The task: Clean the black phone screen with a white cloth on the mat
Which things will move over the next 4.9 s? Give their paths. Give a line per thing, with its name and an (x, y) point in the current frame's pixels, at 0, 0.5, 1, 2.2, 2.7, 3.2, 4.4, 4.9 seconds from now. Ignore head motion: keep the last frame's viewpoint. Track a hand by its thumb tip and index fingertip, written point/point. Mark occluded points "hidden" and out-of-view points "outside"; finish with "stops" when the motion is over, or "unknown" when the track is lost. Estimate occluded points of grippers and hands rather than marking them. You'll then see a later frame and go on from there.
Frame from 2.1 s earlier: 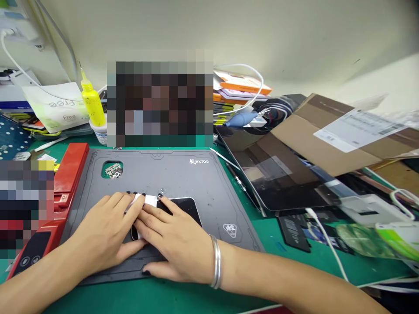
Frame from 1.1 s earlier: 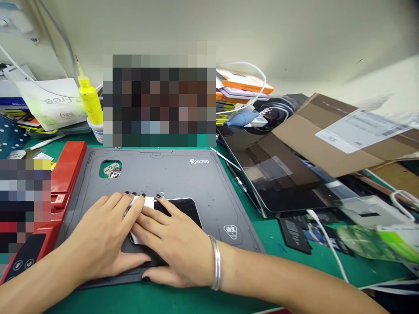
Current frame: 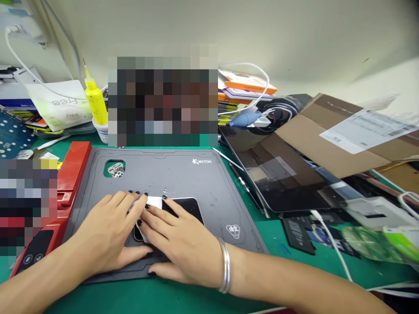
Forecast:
white cleaning cloth: (151, 205) (151, 204) (149, 200) (146, 208) (145, 212) (146, 209) (147, 208) (147, 212)
left hand: (146, 240)/(146, 202) (147, 240)/(146, 200) (146, 238)/(146, 199) (140, 233)/(144, 199) (139, 230)/(144, 200) stops
right hand: (146, 273)/(138, 226) (146, 275)/(140, 223) (145, 274)/(137, 221) (143, 272)/(131, 229) (144, 272)/(134, 234) stops

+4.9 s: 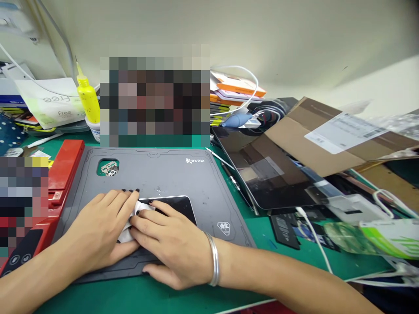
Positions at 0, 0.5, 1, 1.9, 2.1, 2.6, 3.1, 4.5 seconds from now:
white cleaning cloth: (139, 209) (140, 206) (140, 207) (141, 201) (140, 207) (140, 207) (142, 200) (145, 197)
left hand: (134, 228)/(139, 197) (135, 230)/(138, 197) (134, 230)/(138, 197) (135, 232)/(138, 198) (133, 228)/(138, 198) (134, 228)/(138, 198) (138, 234)/(139, 198) (144, 243)/(139, 197)
right hand: (143, 269)/(129, 231) (142, 269)/(128, 229) (142, 270)/(127, 231) (141, 271)/(134, 223) (141, 281)/(129, 230) (140, 282)/(130, 229) (138, 286)/(128, 223) (140, 291)/(129, 218)

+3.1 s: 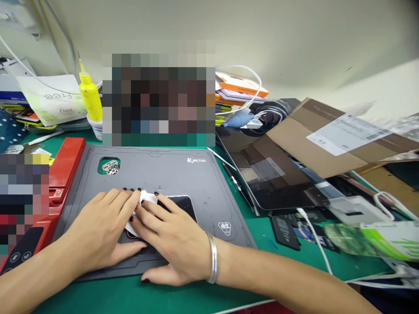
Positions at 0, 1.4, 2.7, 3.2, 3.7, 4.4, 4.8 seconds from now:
left hand: (139, 234)/(140, 197) (145, 242)/(141, 196) (146, 242)/(139, 195) (145, 240)/(139, 193) (144, 238)/(138, 191) (139, 241)/(139, 191) (141, 241)/(140, 192)
right hand: (138, 286)/(129, 222) (141, 290)/(131, 217) (140, 290)/(128, 217) (141, 271)/(132, 208) (145, 283)/(134, 216) (144, 282)/(134, 217) (145, 275)/(140, 211)

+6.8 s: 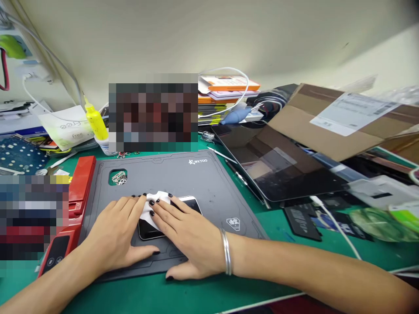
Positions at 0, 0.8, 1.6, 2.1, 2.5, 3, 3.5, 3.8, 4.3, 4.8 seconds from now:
white cleaning cloth: (156, 200) (157, 202) (160, 199) (175, 211) (183, 201) (188, 199) (192, 200) (192, 199) (190, 198) (191, 205)
right hand: (163, 278)/(151, 216) (164, 280)/(152, 218) (164, 274)/(155, 214) (168, 288)/(171, 222) (167, 269)/(176, 212) (166, 255)/(181, 207) (167, 260)/(183, 208) (166, 257)/(182, 206) (166, 259)/(183, 207) (168, 270)/(183, 211)

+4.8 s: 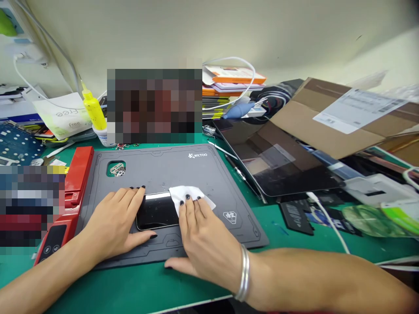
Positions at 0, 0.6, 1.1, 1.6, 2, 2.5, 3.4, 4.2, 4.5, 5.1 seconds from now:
white cleaning cloth: (189, 197) (190, 196) (181, 199) (190, 197) (190, 194) (192, 197) (152, 204) stops
left hand: (153, 227)/(145, 191) (153, 229)/(145, 192) (153, 228)/(145, 192) (153, 228)/(145, 192) (150, 230)/(144, 193) (144, 226)/(143, 198) (145, 225)/(143, 198) (154, 243)/(144, 198) (125, 220)/(141, 212) (122, 220)/(119, 241)
right hand: (163, 259)/(180, 203) (163, 259)/(181, 207) (160, 265)/(173, 208) (165, 255)/(180, 206) (165, 256)/(182, 202) (165, 262)/(181, 204) (168, 246)/(154, 217) (176, 243)/(153, 222) stops

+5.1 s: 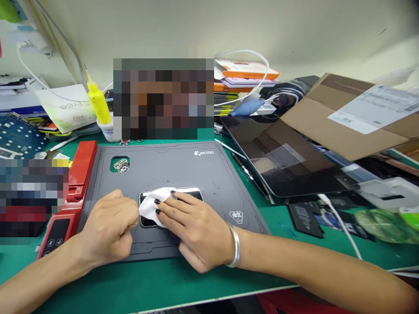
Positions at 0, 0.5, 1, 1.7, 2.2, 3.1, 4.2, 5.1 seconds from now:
white cleaning cloth: (155, 203) (154, 202) (153, 202) (158, 200) (158, 198) (149, 202) (156, 190) (147, 206)
left hand: (125, 216)/(122, 238) (141, 203)/(141, 199) (149, 276)/(145, 179) (156, 262)/(148, 179) (137, 232)/(153, 198) (155, 230)/(150, 190) (157, 272)/(150, 186) (150, 221)/(141, 192)
right hand: (177, 241)/(157, 217) (175, 239)/(157, 216) (169, 237)/(156, 217) (168, 294)/(154, 215) (169, 300)/(154, 213) (160, 304)/(139, 220) (168, 305)/(146, 206) outside/(149, 219)

